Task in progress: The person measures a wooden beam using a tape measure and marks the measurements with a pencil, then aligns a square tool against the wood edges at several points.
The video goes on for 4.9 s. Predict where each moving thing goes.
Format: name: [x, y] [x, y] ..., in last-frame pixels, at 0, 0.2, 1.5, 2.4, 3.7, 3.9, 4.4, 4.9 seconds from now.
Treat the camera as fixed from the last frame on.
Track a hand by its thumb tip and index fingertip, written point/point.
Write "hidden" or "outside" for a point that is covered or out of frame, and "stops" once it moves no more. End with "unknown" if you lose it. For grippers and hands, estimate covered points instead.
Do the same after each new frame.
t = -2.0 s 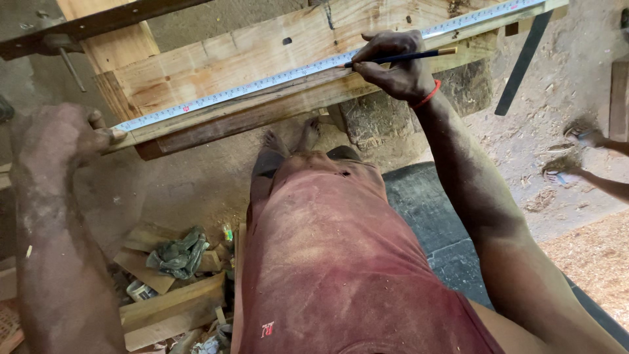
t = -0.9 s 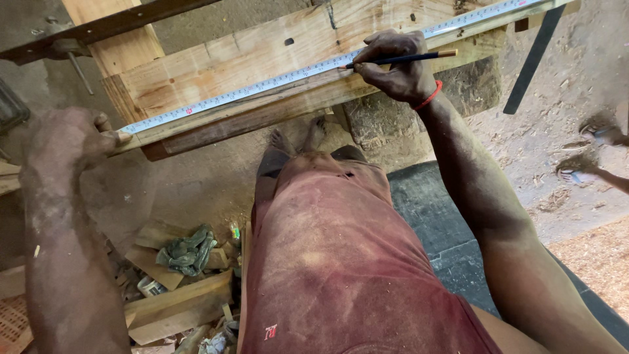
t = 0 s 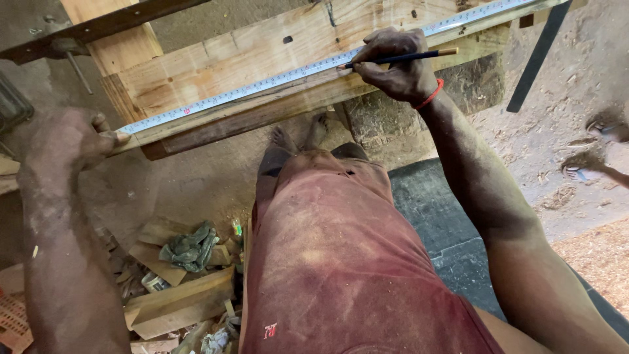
left hand: [123, 142]/[99, 147] [125, 143]/[100, 145] [124, 146]/[100, 150] [121, 145]/[101, 147] [116, 143]/[99, 148] [105, 144]/[101, 148] [109, 142]/[99, 140] [108, 139]/[99, 146]

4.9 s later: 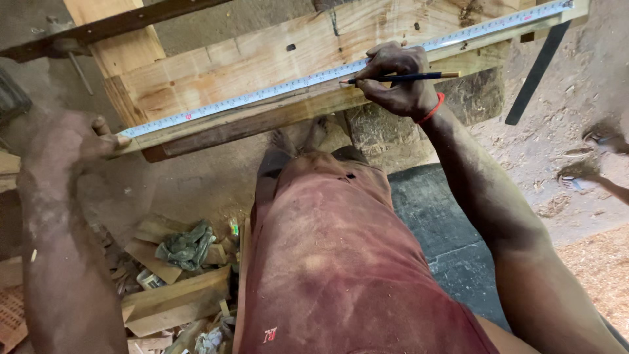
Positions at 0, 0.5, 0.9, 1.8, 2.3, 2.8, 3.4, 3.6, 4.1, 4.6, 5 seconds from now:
dark pencil with gold end: [403, 78] [379, 96] [361, 74] [276, 96] [529, 89] [530, 91] [522, 142] [448, 167] [433, 171] [454, 163] [442, 163]
white tape measure: [295, 85] [290, 88] [288, 83] [238, 89] [239, 95] [228, 91] [206, 88] stops
black metal try square: [539, 67] [539, 67] [539, 67] [539, 67] [554, 42] [542, 67] [558, 82] [455, 76] [422, 71] [461, 83] [445, 82]
long wooden plank: [287, 108] [287, 108] [287, 108] [287, 108] [287, 108] [287, 108] [287, 108] [280, 114] [243, 122] [242, 131] [262, 125]
left hand: [112, 143]/[103, 150] [120, 134]/[114, 136] [116, 136]/[113, 139] [257, 87]/[241, 91] [261, 101]/[240, 95] [254, 102]/[231, 84] [266, 89]/[255, 74] [299, 110]/[278, 83] [282, 93]/[280, 88] [293, 110]/[297, 93] [294, 111]/[302, 91]
right hand: [361, 81]/[361, 80] [350, 73]/[349, 62] [347, 65]/[353, 61] [267, 85]/[269, 81] [546, 64]/[558, 61] [517, 87]/[545, 82] [514, 131]/[527, 136] [439, 149]/[454, 156] [415, 161]/[431, 168] [436, 150]/[454, 156] [423, 147]/[442, 159]

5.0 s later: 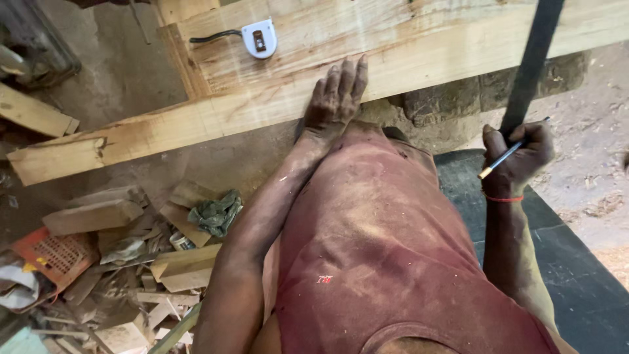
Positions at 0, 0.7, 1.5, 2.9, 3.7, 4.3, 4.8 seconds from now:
dark pencil with gold end: [511, 150] [510, 152] [524, 140] [479, 159] [459, 173] [459, 175] [462, 178]
black metal try square: [536, 54] [539, 43] [541, 35] [471, 40] [461, 56] [458, 56] [456, 58]
long wooden plank: [319, 90] [306, 93] [314, 103] [335, 66] [333, 60] stops
left hand: [348, 78]/[362, 55] [352, 78]/[362, 58] [353, 91]/[375, 74] [351, 71]/[358, 39] [398, 53]/outside [400, 59]/outside [393, 57]/outside
right hand: [490, 130]/[513, 145] [491, 127]/[513, 144] [497, 118]/[523, 136] [461, 143]/[481, 151] [434, 161]/[459, 171] stops

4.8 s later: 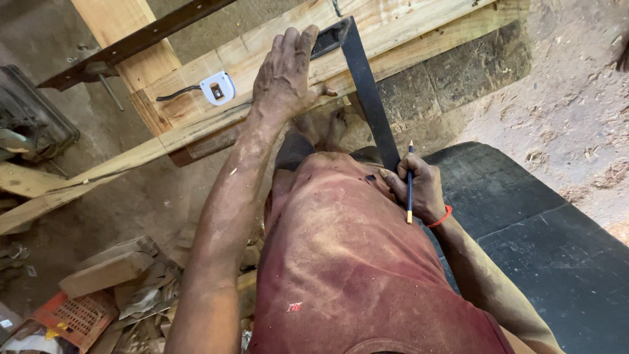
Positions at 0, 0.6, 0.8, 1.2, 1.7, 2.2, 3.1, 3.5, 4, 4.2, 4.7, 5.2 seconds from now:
dark pencil with gold end: [410, 183] [414, 182] [433, 168] [383, 112] [375, 107] [373, 104] [366, 99] [365, 105] [358, 90] [374, 119] [414, 150] [409, 151]
black metal try square: [364, 84] [365, 84] [366, 86] [355, 55] [355, 54] [357, 54] [355, 51] [354, 51] [356, 41] [359, 61] [367, 87] [360, 80]
left hand: [322, 88]/[310, 26] [324, 89]/[312, 24] [321, 87]/[311, 27] [327, 90]/[310, 25] [324, 88]/[311, 24] [324, 89]/[311, 24] [325, 87]/[313, 21] [324, 84]/[312, 21] [318, 84]/[316, 25] [322, 85]/[312, 25] [324, 86]/[316, 17] [326, 90]/[315, 9]
right hand: [385, 172]/[406, 178] [389, 169]/[409, 177] [417, 149]/[413, 154] [363, 84]/[361, 68] [357, 85]/[356, 73] [354, 81]/[356, 69] [353, 78]/[353, 66] [351, 78]/[351, 66] [349, 77]/[352, 67] [356, 94]/[358, 90] [394, 132]/[398, 124] [373, 142]/[384, 137]

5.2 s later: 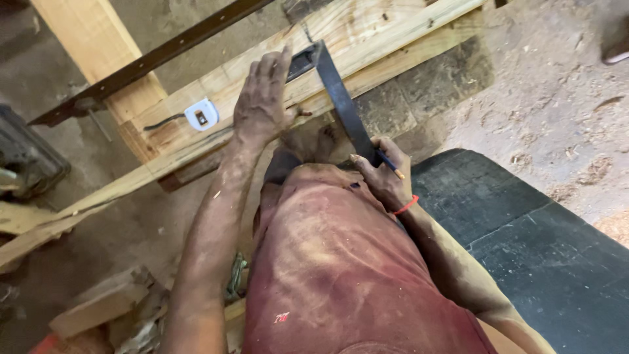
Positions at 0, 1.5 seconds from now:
dark pencil with gold end: [388, 162] [397, 139]
white tape measure: [201, 115] [233, 118]
black metal try square: [339, 98] [430, 107]
left hand: [305, 111]/[286, 41] [246, 117]/[243, 97]
right hand: [354, 156]/[364, 150] [395, 141]/[403, 138]

